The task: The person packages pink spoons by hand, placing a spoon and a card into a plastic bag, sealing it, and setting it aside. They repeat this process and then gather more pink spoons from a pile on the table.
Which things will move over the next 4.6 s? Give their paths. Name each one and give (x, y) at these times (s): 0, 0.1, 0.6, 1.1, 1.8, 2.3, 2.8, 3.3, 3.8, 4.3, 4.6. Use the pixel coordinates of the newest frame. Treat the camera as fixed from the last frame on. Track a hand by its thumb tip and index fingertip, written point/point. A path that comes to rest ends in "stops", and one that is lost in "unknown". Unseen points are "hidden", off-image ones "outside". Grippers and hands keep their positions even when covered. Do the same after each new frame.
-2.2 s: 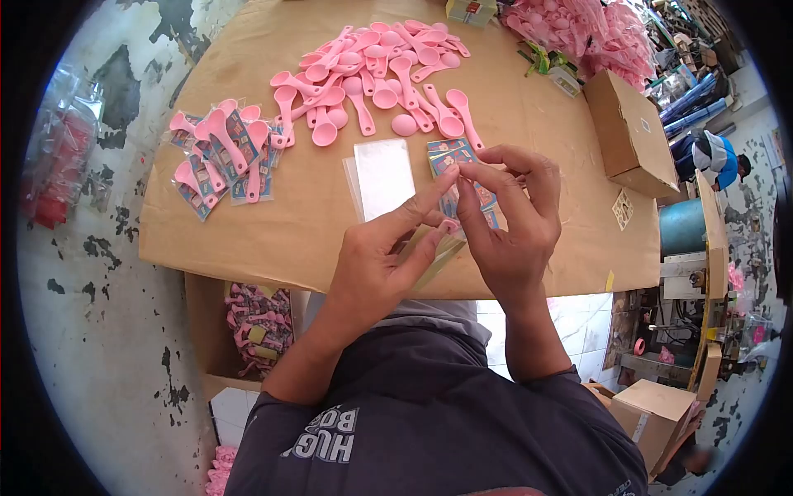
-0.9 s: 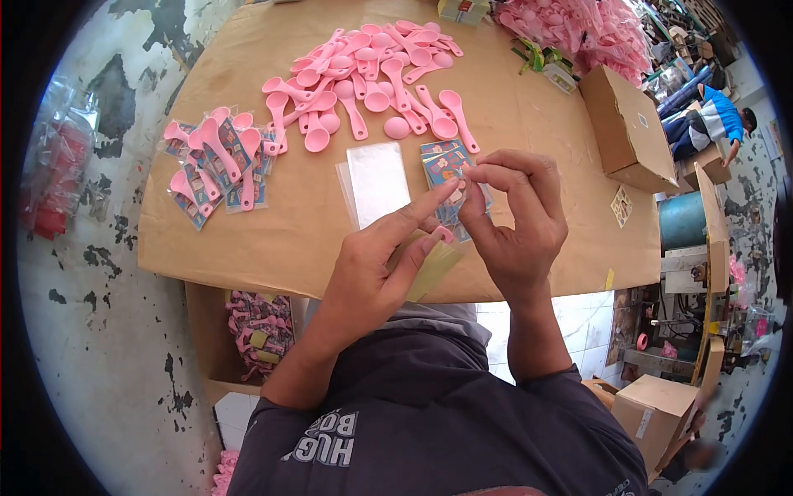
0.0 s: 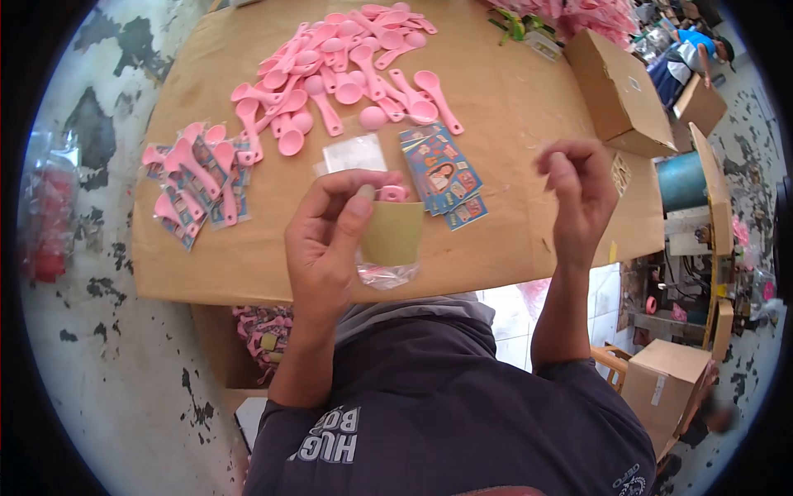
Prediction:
pink spoon and card in clear bag: (392, 223) (391, 225) (442, 220) (438, 250) (399, 232) (411, 238) (271, 214) (185, 203) hidden hidden hidden
bunch of bagged pink spoons: (196, 180) (196, 180) (196, 180) (196, 180) (196, 180) (196, 180) (196, 180) (196, 180) (182, 181) (159, 221) (165, 220)
left hand: (358, 192)/(371, 172) (359, 191)/(372, 170) (415, 194)/(419, 172) (389, 229)/(404, 220) (390, 250)/(379, 195) (405, 245)/(406, 219) (260, 233)/(234, 203) (185, 215)/(173, 177) (218, 158)/(197, 126) (189, 222)/(171, 180) (186, 206)/(161, 163)
right hand: (560, 160)/(557, 157) (521, 163)/(525, 166) (469, 184)/(461, 176) (470, 210)/(461, 220) (411, 229)/(434, 177) (485, 226)/(439, 153) (560, 132)/(559, 120) (532, 138)/(530, 134) (516, 154)/(512, 156) (496, 154)/(491, 158) (491, 162)/(488, 166)

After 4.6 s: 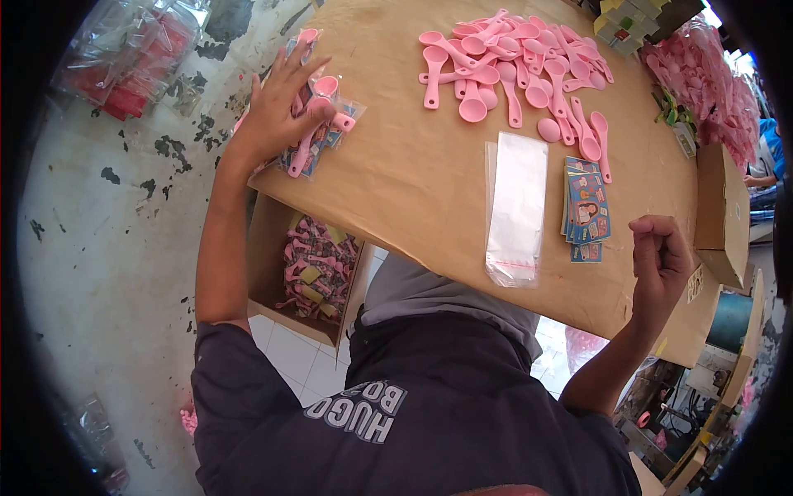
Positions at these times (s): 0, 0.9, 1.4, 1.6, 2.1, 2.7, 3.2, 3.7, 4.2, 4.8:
bunch of bagged pink spoons: (304, 112) (282, 149) (244, 227) (282, 271) (282, 271) hidden hidden hidden hidden hidden
left hand: (336, 110)/(326, 57) (319, 119)/(325, 70) (254, 241)/(252, 190) (279, 287)/(269, 253) (316, 253)/(315, 239) (381, 284)/(384, 274) (454, 91)/(432, 35) outside outside outside
right hand: (641, 224)/(638, 226) (643, 233)/(638, 232) (646, 229)/(643, 227) (650, 226)/(646, 223) (713, 270)/(708, 285) (625, 159)/(645, 118) (585, 50)/(606, 25) (585, 11)/(575, 8) (586, 8)/(564, 2) (586, 9)/(568, 4)

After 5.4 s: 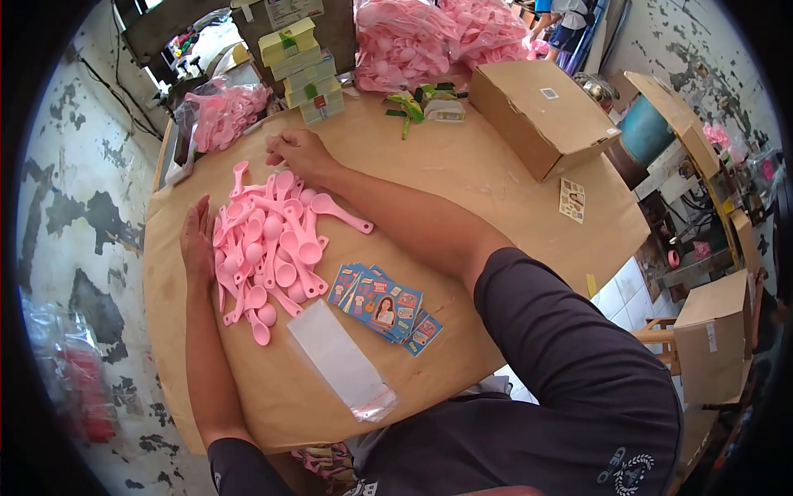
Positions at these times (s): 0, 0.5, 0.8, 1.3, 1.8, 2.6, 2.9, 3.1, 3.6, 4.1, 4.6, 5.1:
bunch of pink spoons: (239, 179) (239, 179) (236, 176) (198, 192) (211, 231) (223, 200) (225, 199) (228, 208) (222, 201) (213, 202) (210, 214) (202, 216)
pink plastic spoon: hidden hidden hidden (249, 189) (252, 179) (253, 172) (249, 174) (243, 174) (230, 174) (212, 170) (208, 186) (200, 182)
pink plastic spoon: hidden hidden hidden hidden hidden hidden hidden hidden hidden (245, 199) (218, 174) (218, 191)
left hand: (190, 205)/(204, 194) (207, 190)/(217, 194) (240, 168)/(231, 189) (197, 188)/(198, 191) (228, 218)/(219, 205) (222, 183)/(224, 183) (212, 177)/(231, 179) (218, 177)/(240, 186) (215, 191)/(230, 192) (201, 194)/(216, 189) (200, 203)/(221, 192) (190, 200)/(209, 190)
right hand: (270, 137)/(272, 150) (271, 143)/(272, 150) (272, 145)/(272, 152) (257, 186)/(255, 173) (261, 184)/(256, 176) (257, 174)/(238, 170) (265, 170)/(240, 171) (268, 167)/(243, 176) (258, 178)/(251, 159) (255, 197)/(251, 190) (235, 145)/(232, 145) (233, 185)/(227, 182)

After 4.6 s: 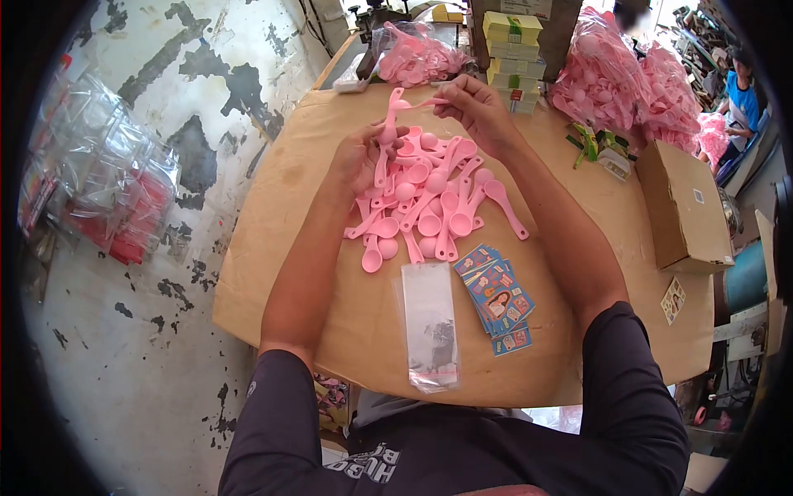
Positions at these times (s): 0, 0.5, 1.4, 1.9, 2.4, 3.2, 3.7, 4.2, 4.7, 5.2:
bunch of pink spoons: (388, 134) (380, 131) (384, 129) (381, 125) (349, 126) (390, 122) (399, 125) (404, 126) (369, 128) (370, 126)
pink plastic spoon: (393, 109) (387, 102) (388, 96) (382, 92) (335, 102) hidden hidden hidden hidden hidden
pink plastic spoon: (418, 104) (404, 118) (406, 132) (408, 130) (371, 117) hidden hidden hidden hidden hidden
pink plastic spoon: hidden hidden hidden hidden (422, 166) (378, 121) (385, 121) (395, 126) (335, 123) (335, 121)
left hand: (379, 119)/(401, 122) (368, 111)/(392, 113) (381, 112)/(392, 105) (379, 108)/(393, 102) (335, 103)/(347, 97) (345, 102)/(404, 95) (325, 106)/(416, 96) (425, 122)/(417, 98) (367, 109)/(375, 101) (361, 108)/(375, 100)
right hand: (448, 90)/(442, 88) (423, 122)/(416, 116) (417, 126)/(421, 122) (412, 136)/(419, 129) (421, 181)/(410, 163) (408, 107)/(402, 118) (413, 108)/(421, 114) (414, 111)/(430, 113) (434, 179)/(430, 165) (449, 172)/(448, 163)

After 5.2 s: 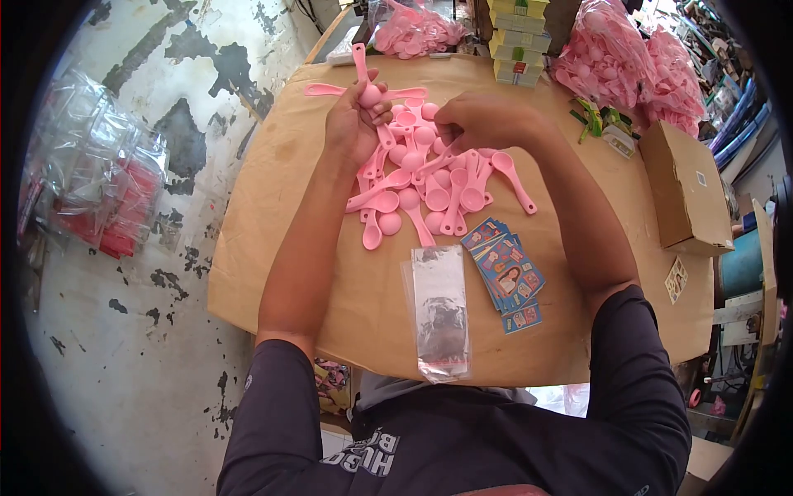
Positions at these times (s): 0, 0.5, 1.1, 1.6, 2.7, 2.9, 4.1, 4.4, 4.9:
bunch of pink spoons: (369, 95) (403, 98) (363, 101) (358, 99) (380, 97) (383, 97) (371, 100) (368, 103) (381, 104)
pink plastic spoon: (332, 91) (360, 86) (324, 99) (320, 101) hidden hidden hidden hidden hidden
pink plastic spoon: (444, 155) (428, 72) (371, 72) (365, 72) (387, 62) (388, 60) (378, 70) (371, 72) (391, 78)
pink plastic spoon: hidden hidden hidden (413, 165) (403, 97) (410, 94) (398, 118) (394, 121) (406, 130)
left hand: (360, 77)/(375, 69) (390, 70)/(423, 80) (359, 76)/(368, 82) (348, 78)/(355, 83) (375, 77)/(386, 72) (383, 77)/(393, 78) (377, 79)/(382, 82) (364, 80)/(368, 84) (371, 83)/(388, 90)
right hand: (455, 142)/(454, 133) (414, 77)/(419, 78) (417, 174)/(407, 158) (424, 176)/(412, 157) (399, 89)/(404, 86) (415, 82)/(423, 82) (427, 127)/(428, 120) (433, 158)/(437, 151) (452, 101)/(451, 76)

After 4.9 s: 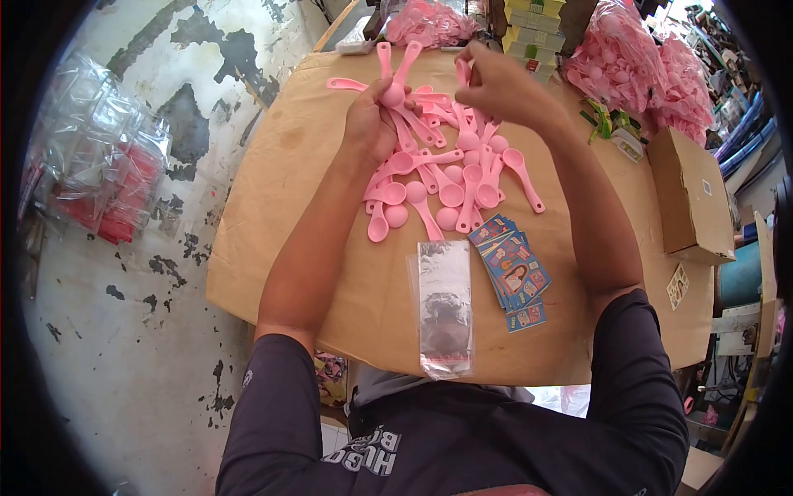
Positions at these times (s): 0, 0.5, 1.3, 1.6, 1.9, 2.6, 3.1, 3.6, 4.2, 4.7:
bunch of pink spoons: (392, 94) (431, 100) (420, 93) (400, 95) (386, 94) (378, 93) (408, 89) (406, 85) (394, 79) (386, 78)
pink plastic spoon: (465, 81) (444, 61) (399, 73) (372, 81) (355, 81) (345, 77) hidden hidden hidden hidden
pink plastic spoon: hidden hidden hidden hidden hidden (395, 170) (409, 115) (409, 118) (399, 113) (398, 110)
left hand: (383, 72)/(400, 80) (418, 72)/(446, 81) (411, 62)/(445, 66) (403, 76)/(417, 81) (383, 73)/(395, 77) (372, 71)/(381, 70) (399, 69)/(424, 63) (408, 64)/(434, 64) (382, 60)/(418, 58) (381, 62)/(403, 52)
right hand: (465, 94)/(465, 70) (442, 62)/(442, 46) (430, 89)/(428, 68) (444, 85)/(450, 70) (445, 146)/(439, 141) (410, 168)/(405, 153) (409, 88)/(415, 72) (422, 87)/(426, 76) (445, 96)/(454, 77) (415, 109)/(414, 98)

